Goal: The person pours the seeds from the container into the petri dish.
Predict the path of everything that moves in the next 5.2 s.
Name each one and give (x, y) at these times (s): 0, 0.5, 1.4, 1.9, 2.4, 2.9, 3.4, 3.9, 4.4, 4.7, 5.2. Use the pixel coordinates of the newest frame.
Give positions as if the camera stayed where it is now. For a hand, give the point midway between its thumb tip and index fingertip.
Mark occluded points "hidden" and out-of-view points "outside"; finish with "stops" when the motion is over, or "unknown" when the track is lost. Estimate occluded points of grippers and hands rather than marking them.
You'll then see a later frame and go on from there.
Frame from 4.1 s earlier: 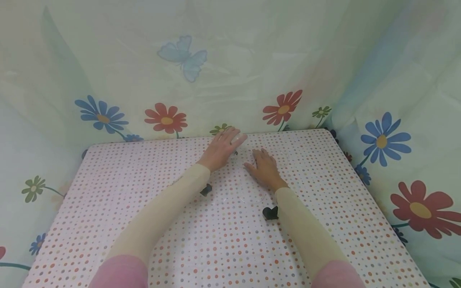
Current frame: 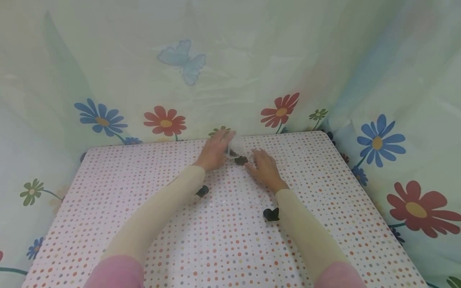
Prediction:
clear plastic seed cup: (234, 146) (239, 148) (249, 147) (254, 147) (256, 147) (258, 147) (259, 147) (260, 147) (263, 147) (266, 148) (267, 147)
left hand: (241, 144) (246, 145) (258, 144) (262, 145) (265, 145) (266, 146) (267, 146) (268, 145) (272, 146) (276, 146) (277, 145)
right hand: (259, 157) (264, 157) (272, 156) (279, 157) unknown

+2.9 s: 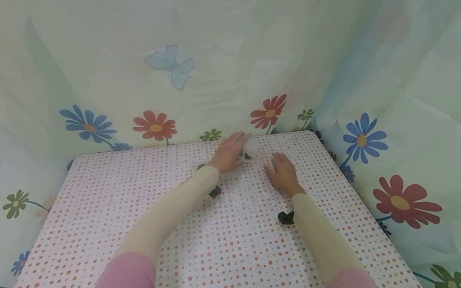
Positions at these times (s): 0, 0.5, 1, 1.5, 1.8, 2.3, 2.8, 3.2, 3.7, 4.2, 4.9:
clear plastic seed cup: (249, 148) (249, 148) (251, 148) (254, 148) (257, 149) (258, 148) (257, 148) (258, 149) (260, 147) (262, 148) (264, 148)
left hand: (257, 147) (258, 147) (259, 146) (263, 147) (266, 147) (267, 145) (267, 144) (269, 147) (270, 148) (273, 150) (276, 152)

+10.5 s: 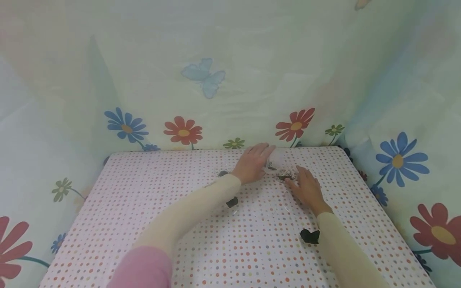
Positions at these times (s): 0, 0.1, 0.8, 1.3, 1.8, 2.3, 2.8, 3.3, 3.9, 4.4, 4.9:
clear plastic seed cup: (274, 160) (271, 160) (250, 158) (235, 157) (223, 159) (213, 161) (203, 164) (198, 168) (192, 172) (190, 173) (189, 173)
left hand: (279, 158) (277, 157) (258, 156) (244, 156) (231, 158) (220, 160) (211, 162) (205, 165) (198, 170) (195, 171) (199, 167)
right hand: (302, 172) (302, 172) (295, 170) (285, 168) (277, 168) (271, 167) (266, 168) (264, 169) unknown

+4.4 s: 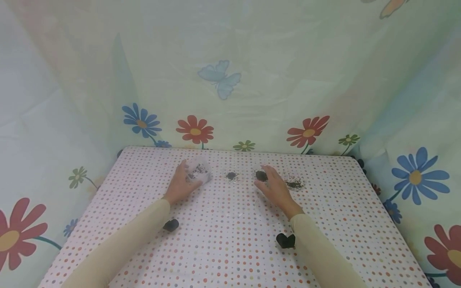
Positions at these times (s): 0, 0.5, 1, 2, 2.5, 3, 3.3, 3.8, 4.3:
left hand: (203, 170) (207, 167) (215, 167) (233, 180) (240, 191) (241, 198) (244, 201) stops
right hand: (269, 174) (270, 173) (271, 173) (275, 172) (277, 173) stops

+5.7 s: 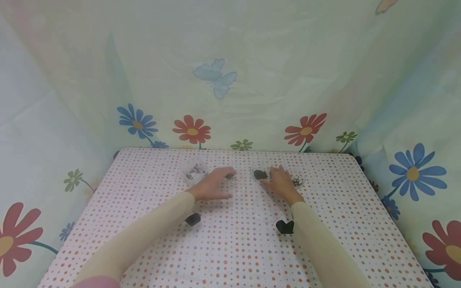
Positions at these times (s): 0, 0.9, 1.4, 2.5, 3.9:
clear petri dish lid: (231, 186) (234, 179) (234, 177) (231, 175) (230, 175)
left hand: (244, 184) (245, 179) (246, 178) (245, 173) (248, 173)

